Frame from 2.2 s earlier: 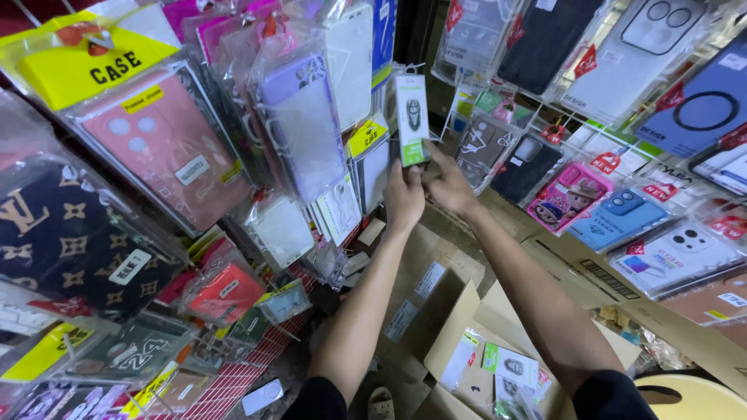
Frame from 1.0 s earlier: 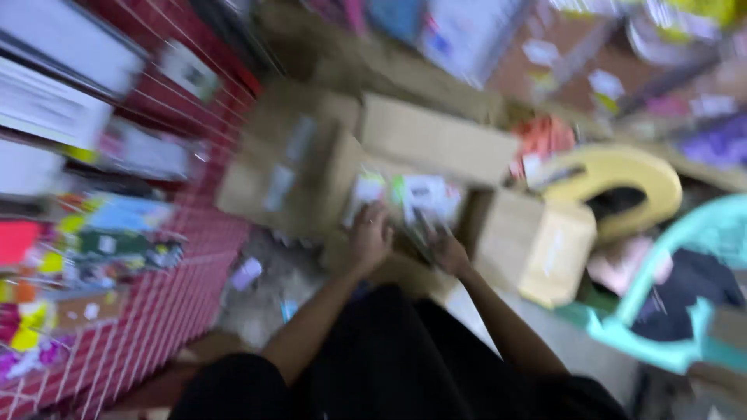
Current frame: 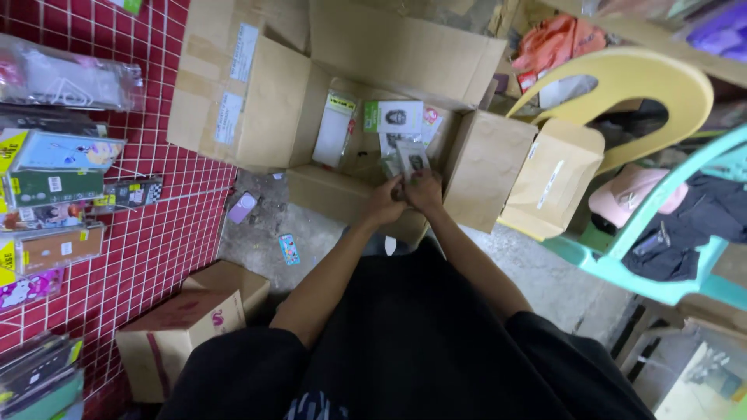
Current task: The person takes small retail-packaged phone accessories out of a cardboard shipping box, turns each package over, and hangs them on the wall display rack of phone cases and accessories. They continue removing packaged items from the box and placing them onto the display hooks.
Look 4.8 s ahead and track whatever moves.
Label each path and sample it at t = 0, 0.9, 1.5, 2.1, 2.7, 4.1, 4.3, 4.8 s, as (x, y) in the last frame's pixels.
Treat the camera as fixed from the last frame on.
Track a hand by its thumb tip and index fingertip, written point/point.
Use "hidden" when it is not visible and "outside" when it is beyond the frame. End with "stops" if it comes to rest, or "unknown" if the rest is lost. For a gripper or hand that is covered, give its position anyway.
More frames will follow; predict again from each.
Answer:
white and green accessory package: (414, 163) (381, 183) (284, 171) (267, 206) (233, 220) (256, 147) (249, 145) outside
left hand: (407, 200)/(401, 173) (373, 190)/(376, 173) (288, 213)/(296, 191) (236, 233)/(254, 216) (225, 259)/(214, 220) (245, 171)/(222, 145) (242, 187)/(199, 147) (95, 88)/(9, 35)
right hand: (405, 179)/(415, 176) (376, 198)/(376, 185) (286, 237)/(292, 217) (286, 251)/(283, 242) (256, 269)/(258, 261) (261, 216)/(244, 174) (269, 197)/(243, 155) (119, 59)/outside

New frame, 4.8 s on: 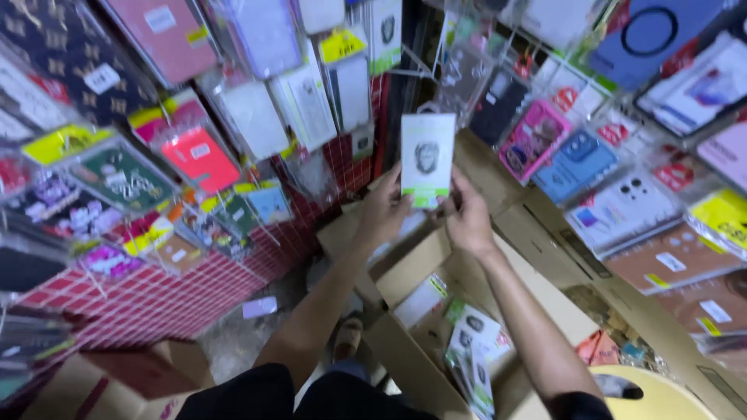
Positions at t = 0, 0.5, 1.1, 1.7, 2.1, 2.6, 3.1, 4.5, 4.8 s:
white and green accessory package: (426, 160) (408, 34) (405, 23) (392, 27) (385, 30) stops
white and green accessory package: hidden hidden hidden hidden hidden (475, 361) (491, 371) (494, 362) (479, 364)
left hand: (411, 197)/(400, 160) (387, 78)/(375, 40) (391, 63)/(380, 30) (406, 100)/(375, 59) (437, 213)/(428, 176) (451, 344)/(453, 320) (457, 393)/(457, 375) (477, 368)/(477, 360) (478, 370)/(474, 354)
right hand: (443, 197)/(447, 162) (417, 75)/(428, 30) (418, 55)/(427, 15) (402, 85)/(413, 42) (433, 202)/(437, 191) (483, 363)/(486, 358) (470, 386)/(489, 377) (479, 387)/(505, 366) (495, 384)/(481, 361)

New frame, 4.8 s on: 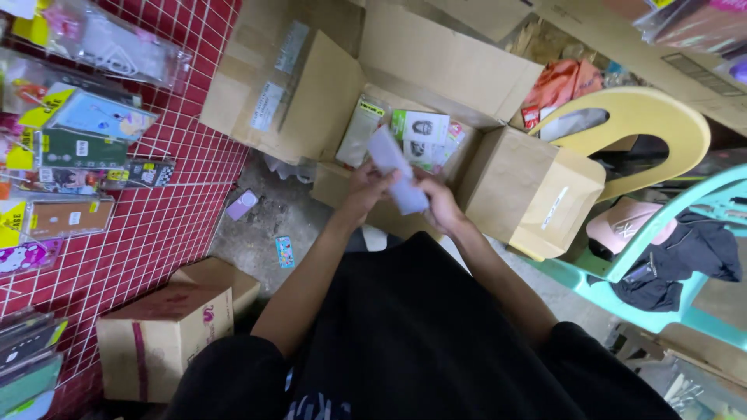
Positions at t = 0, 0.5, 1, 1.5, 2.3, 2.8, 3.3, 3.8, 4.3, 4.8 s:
white and green accessory package: (397, 170) (354, 193) (314, 221) (283, 197) (169, 14) outside outside outside outside outside
left hand: (397, 176)/(394, 162) (338, 191)/(341, 184) (296, 224)/(302, 215) (276, 219)/(272, 202) (185, 85)/(187, 71) outside outside outside outside (354, 158)/(360, 144)
right hand: (415, 182)/(399, 167) (367, 202)/(359, 200) (323, 235)/(318, 232) (269, 251)/(277, 217) (181, 53)/outside outside outside outside outside (376, 146)/(376, 132)

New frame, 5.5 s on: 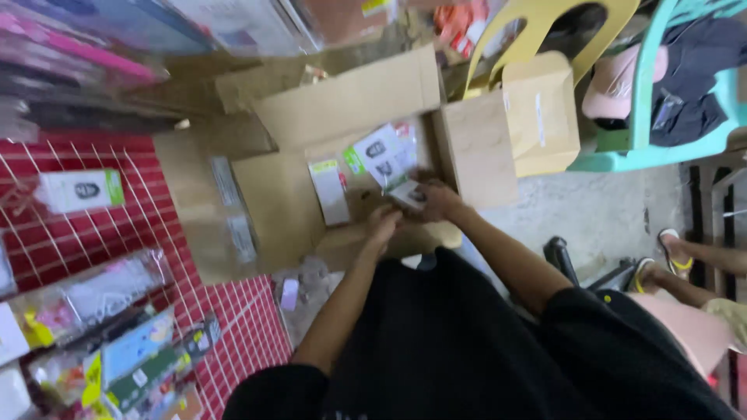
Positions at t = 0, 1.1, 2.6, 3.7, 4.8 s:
white and green accessory package: (409, 194) (405, 184) (297, 310) (241, 231) outside
left hand: (399, 212)/(395, 205) (401, 198)/(400, 184) (282, 314)/(311, 285) (265, 264)/(221, 244) outside
right hand: (409, 216)/(415, 192) (415, 201)/(410, 180) (305, 349)/(299, 316) (278, 245)/(259, 230) outside

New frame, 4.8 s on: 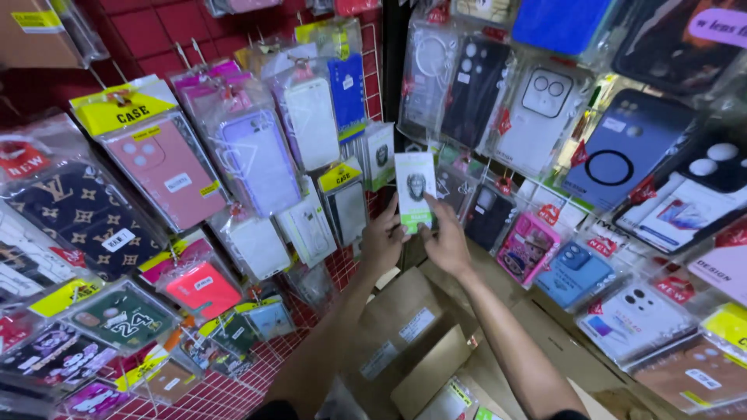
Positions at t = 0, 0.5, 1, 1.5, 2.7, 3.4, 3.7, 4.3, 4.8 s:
white and green accessory package: (416, 190) (402, 158) (400, 160) (389, 175) stops
left hand: (404, 223)/(396, 191) (395, 190)/(384, 162) (397, 201)/(386, 169) (418, 298)/(418, 274) outside outside outside outside outside
right hand: (423, 228)/(426, 194) (412, 189)/(412, 158) (405, 192)/(407, 161) (419, 270)/(421, 245) outside outside outside outside outside

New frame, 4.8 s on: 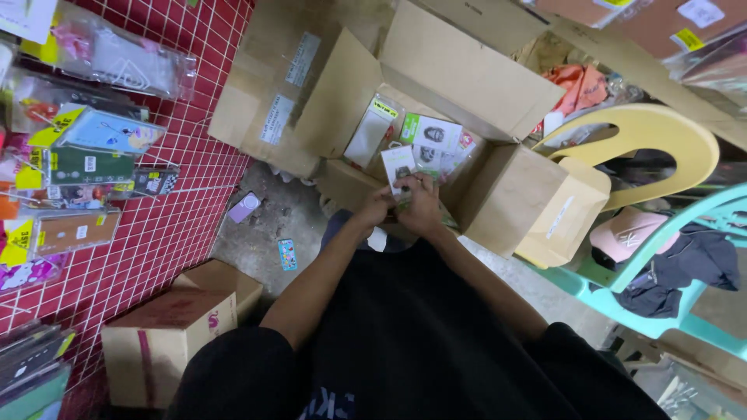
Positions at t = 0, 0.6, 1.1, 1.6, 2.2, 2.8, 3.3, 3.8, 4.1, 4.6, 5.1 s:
white and green accessory package: (400, 173) (354, 158) (323, 155) (301, 144) (254, 109) (187, 43) (125, 4) outside outside outside outside
left hand: (396, 202)/(405, 190) (358, 185)/(362, 175) (334, 182)/(338, 171) (314, 172)/(318, 163) (256, 136)/(260, 124) (196, 90)/(194, 64) (165, 79)/(148, 39) (139, 72)/(50, 0) (137, 65)/outside (121, 44)/outside (75, 19)/outside
right hand: (396, 205)/(398, 184) (351, 196)/(350, 172) (324, 194)/(317, 173) (303, 189)/(294, 170) (268, 151)/(268, 115) (207, 120)/(203, 62) (176, 105)/(156, 33) (215, 16)/(144, 31) (218, 16)/(143, 29) (141, 65)/outside (62, 40)/outside

